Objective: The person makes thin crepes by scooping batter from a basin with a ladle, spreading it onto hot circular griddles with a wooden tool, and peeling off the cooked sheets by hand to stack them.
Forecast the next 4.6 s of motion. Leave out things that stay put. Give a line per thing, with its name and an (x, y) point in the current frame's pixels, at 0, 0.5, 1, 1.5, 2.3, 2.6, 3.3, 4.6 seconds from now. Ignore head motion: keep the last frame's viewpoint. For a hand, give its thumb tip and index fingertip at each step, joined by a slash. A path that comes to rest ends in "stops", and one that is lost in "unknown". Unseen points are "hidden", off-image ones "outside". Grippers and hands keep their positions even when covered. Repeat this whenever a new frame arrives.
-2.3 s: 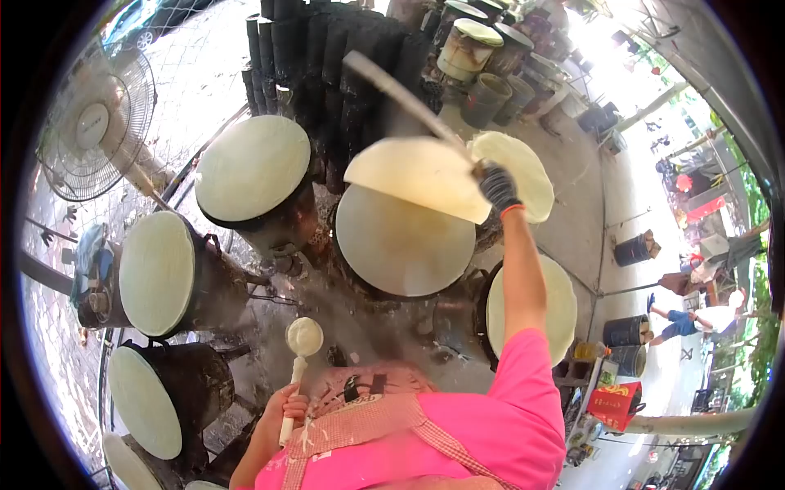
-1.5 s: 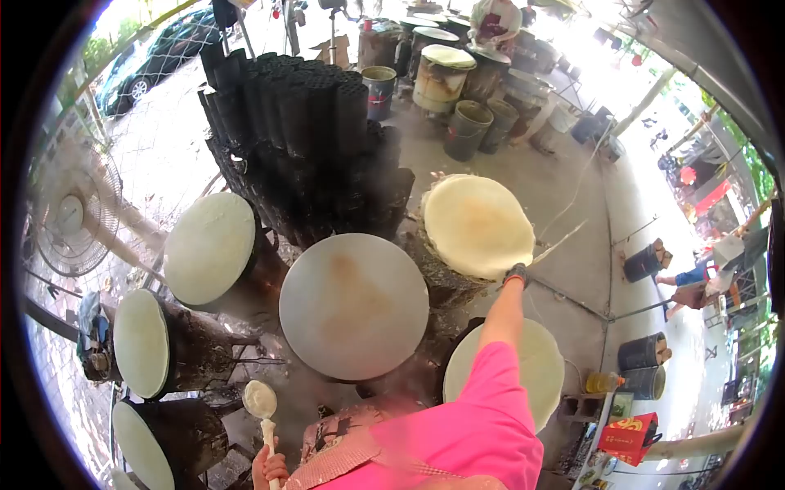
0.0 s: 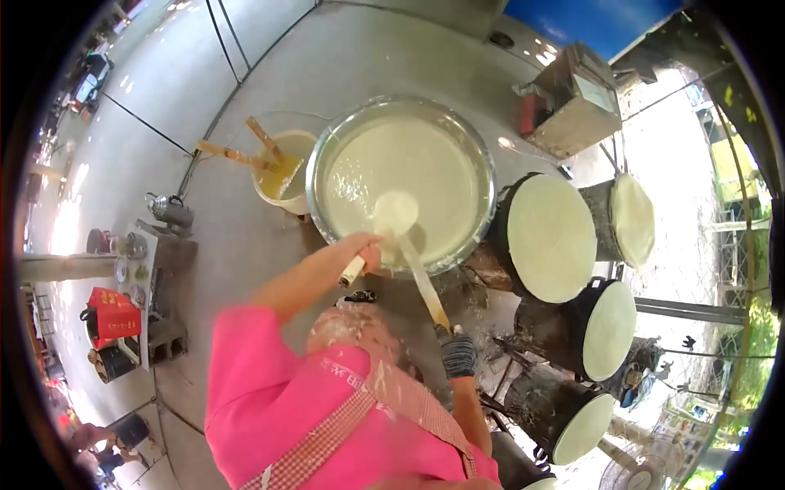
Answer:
metal ladle with batter-coated handle: (378, 238) outside (593, 335) outside outside outside outside outside
long flat wooden spreader: (423, 284) (624, 161) (543, 376) outside outside outside outside outside
left hand: (383, 241)/(377, 249) outside (553, 344)/(549, 344) outside outside outside outside (484, 485)/(495, 485)
right hand: (452, 332)/(464, 339) (593, 292)/(597, 286) (502, 424)/(498, 421) outside outside outside outside outside

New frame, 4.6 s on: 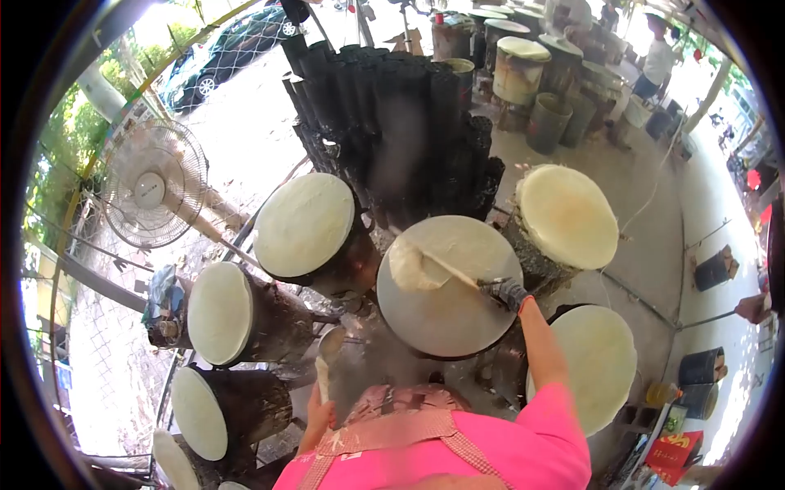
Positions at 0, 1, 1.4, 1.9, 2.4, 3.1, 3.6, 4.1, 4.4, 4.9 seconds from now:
metal ladle with batter-coated handle: (324, 370) (307, 393) (288, 392) (275, 412) (290, 412) (334, 401) (326, 410) (303, 397) (312, 378) (381, 323)
long flat wooden spreader: (442, 263) (423, 305) (468, 363) (430, 350) (412, 357) (441, 343) (475, 311) (471, 329) (472, 315) (494, 338)
left hand: (333, 406)/(320, 380) (319, 427)/(305, 405) (289, 422)/(284, 399) (273, 441)/(274, 419) (283, 431)/(281, 440) (329, 424)/(329, 416) (325, 436)/(320, 436) (298, 416)/(291, 424) (307, 395)/(299, 403) (390, 341)/(382, 340)
right hand: (490, 292)/(487, 297) (491, 311)/(493, 312) (473, 436)/(475, 432) (422, 396)/(430, 397) (424, 394)/(432, 393) (462, 398)/(470, 391) (485, 340)/(485, 337) (478, 369)/(478, 362) (492, 352)/(496, 350) (493, 390)/(499, 393)

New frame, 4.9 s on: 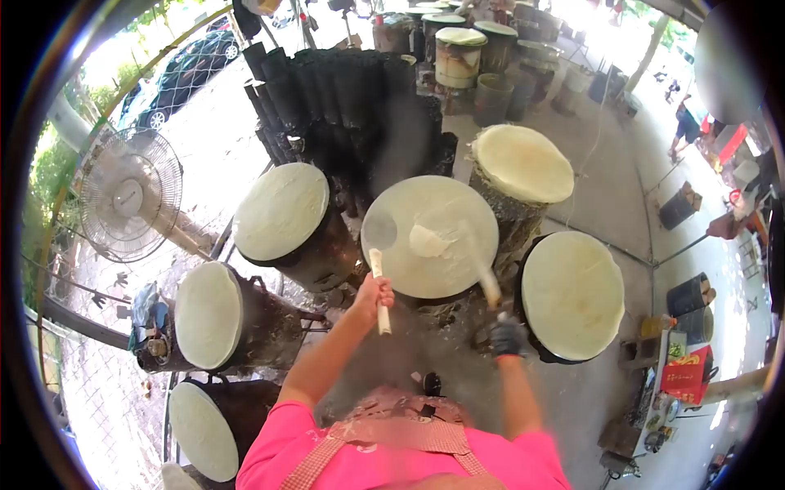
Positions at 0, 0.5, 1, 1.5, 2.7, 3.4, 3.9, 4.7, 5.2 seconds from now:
metal ladle with batter-coated handle: (377, 262) (350, 323) (390, 372) (415, 396) (382, 362) (349, 430) outside outside hidden
long flat wooden spreader: (482, 269) (410, 307) (454, 343) (525, 334) (604, 151) (528, 169) (320, 459) outside hidden
thin round cooked crepe: (573, 294) (573, 294) (573, 294) (576, 293) (530, 153) (521, 162) stops
left hand: (388, 278)/(381, 279) (345, 339)/(356, 336) (379, 386)/(398, 385) (404, 409)/(424, 407) (380, 378)/(396, 370) (356, 451)/(361, 451) outside outside unknown
right hand: (495, 319)/(502, 322) (438, 356)/(445, 349) (502, 390)/(510, 382) (591, 345)/(592, 342) (588, 174)/(582, 172) (536, 204)/(539, 208) (352, 422)/(358, 416) outside unknown

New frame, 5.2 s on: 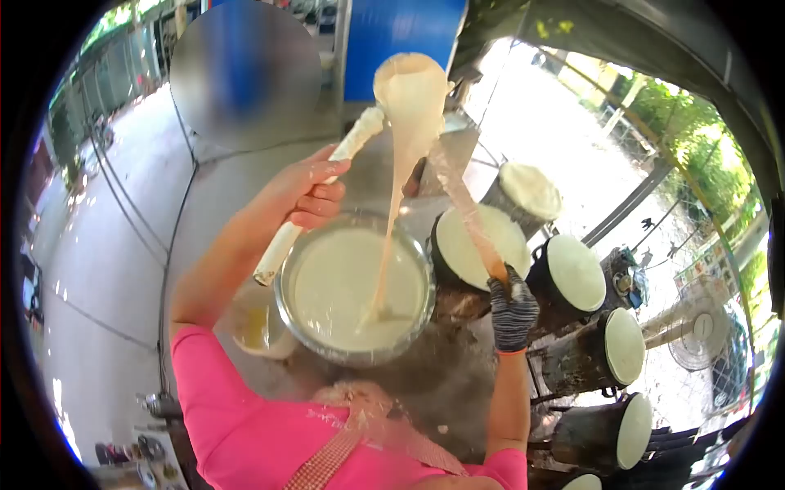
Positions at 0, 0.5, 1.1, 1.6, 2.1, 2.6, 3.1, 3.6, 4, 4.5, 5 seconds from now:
metal ladle with batter-coated handle: (362, 132) (405, 244) outside outside outside outside outside outside outside outside outside
long flat wooden spreader: (466, 208) (455, 316) outside outside outside outside outside outside stops
left hand: (347, 163)/(358, 147) (387, 261)/(389, 257) outside outside outside outside outside outside outside outside outside
right hand: (496, 281)/(510, 267) (465, 382)/(464, 382) outside outside outside outside outside outside outside outside outside

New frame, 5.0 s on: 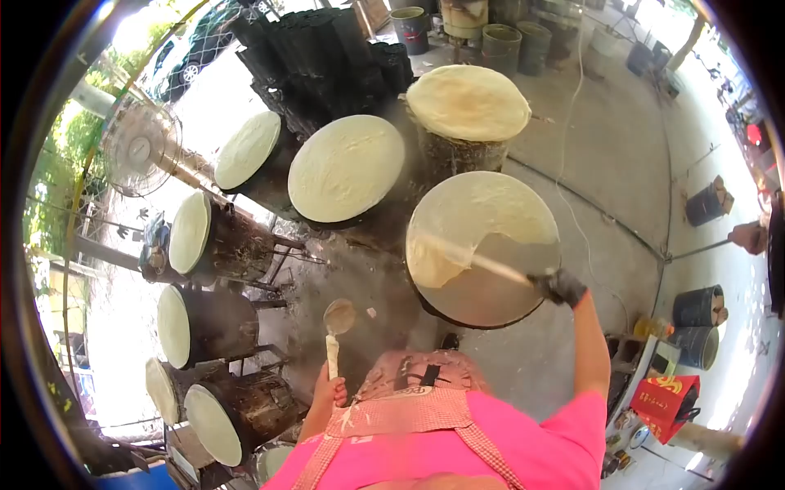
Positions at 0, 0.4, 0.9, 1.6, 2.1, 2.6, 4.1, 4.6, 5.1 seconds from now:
metal ladle with batter-coated handle: (332, 347) (311, 348) (276, 345) (279, 374) (313, 365) (349, 352) (397, 301) (318, 319) (238, 366)
long flat wooden spreader: (478, 261) (490, 312) (432, 329) (440, 321) (502, 317) (548, 245) (502, 341) (370, 295) (256, 267)
left hand: (342, 382)/(331, 359) (316, 384)/(309, 361) (271, 382)/(272, 357) (268, 403)/(283, 387) (300, 395)/(311, 379) (330, 395)/(335, 368) (406, 321)/(402, 307) (315, 337)/(316, 332) (246, 375)/(247, 374)
right hand: (532, 271)/(530, 270) (575, 346)/(575, 344) (432, 380)/(437, 377) (442, 362)/(448, 366) (492, 367)/(492, 367) (545, 304)/(543, 314) (493, 370)/(501, 370) (397, 366)/(410, 356) (300, 298)/(304, 298)

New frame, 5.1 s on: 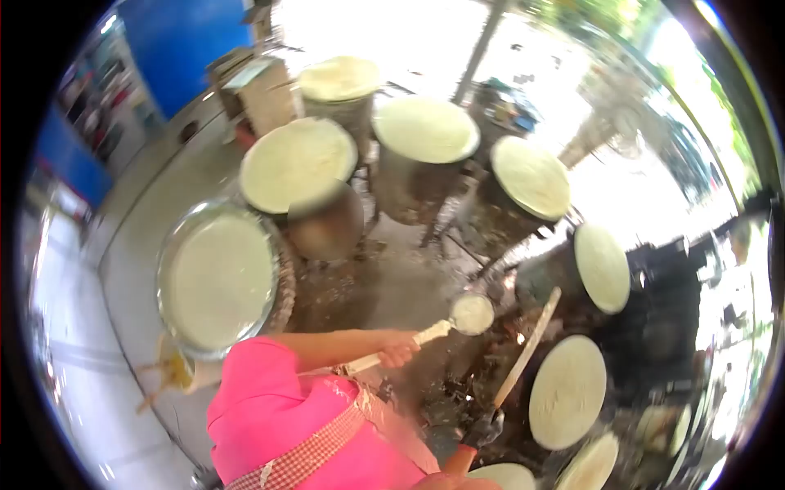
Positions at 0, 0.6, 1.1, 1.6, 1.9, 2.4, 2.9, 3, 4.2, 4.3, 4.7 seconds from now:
metal ladle with batter-coated handle: (429, 333) (273, 297) (275, 308) (281, 251) (296, 191) (284, 192) (226, 288) (238, 315) (146, 254) (150, 224) (285, 173)
long flat wooden spreader: (527, 349) (326, 227) (281, 203) outside (393, 22) (360, 57) (239, 219) (238, 253) (249, 215) (246, 202) (364, 187)
thin round cooked crepe: (298, 164) (298, 164) (292, 159) (297, 60) (335, 59) (342, 77) stops
left hand: (417, 347)/(416, 344) (275, 314)/(279, 304) (279, 325)/(282, 314) (289, 268)/(291, 261) (305, 203)/(306, 196) (291, 203)/(295, 198) (238, 294)/(236, 292) (242, 308)/(243, 308) (162, 272)/(159, 269) (172, 257)/(166, 249) (281, 185)/(283, 186)
right hand: (491, 405)/(488, 404) (371, 249)/(381, 248) (310, 170)/(310, 168) (342, 16)/(342, 20) (378, 49)/(376, 52) (364, 80)/(371, 85) (263, 190)/(264, 185) (253, 216)/(257, 209) (303, 207)/(301, 208) (312, 204)/(310, 205) (430, 201)/(431, 202)

